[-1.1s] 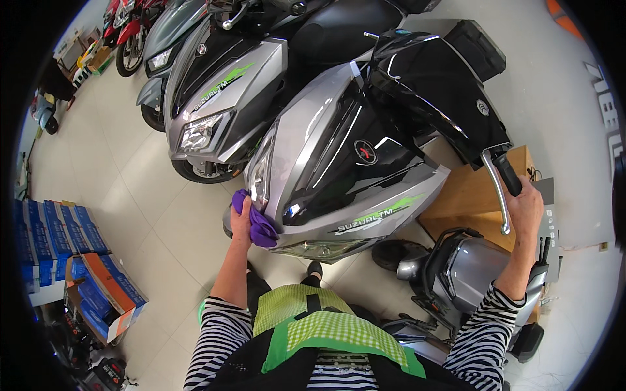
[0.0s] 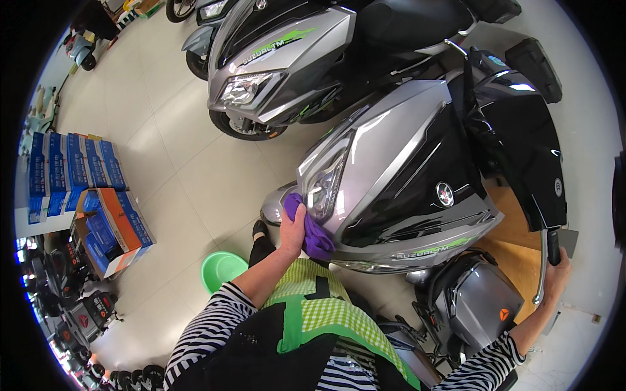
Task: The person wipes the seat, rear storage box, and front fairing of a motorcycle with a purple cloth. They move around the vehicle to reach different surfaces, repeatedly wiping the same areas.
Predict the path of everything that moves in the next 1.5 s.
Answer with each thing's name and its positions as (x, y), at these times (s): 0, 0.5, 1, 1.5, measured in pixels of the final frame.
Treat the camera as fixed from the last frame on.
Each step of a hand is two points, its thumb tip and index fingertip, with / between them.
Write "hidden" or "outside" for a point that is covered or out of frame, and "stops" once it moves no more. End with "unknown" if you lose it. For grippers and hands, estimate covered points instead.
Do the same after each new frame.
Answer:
purple cloth: (310, 230) (313, 230) (305, 225) (317, 182)
left hand: (299, 205)/(294, 202) (307, 206)/(301, 205) (306, 204)/(302, 197) (322, 163)/(326, 148)
right hand: (552, 255)/(556, 252) (549, 265)/(566, 256) (434, 242)/(463, 235) (418, 209)/(451, 205)

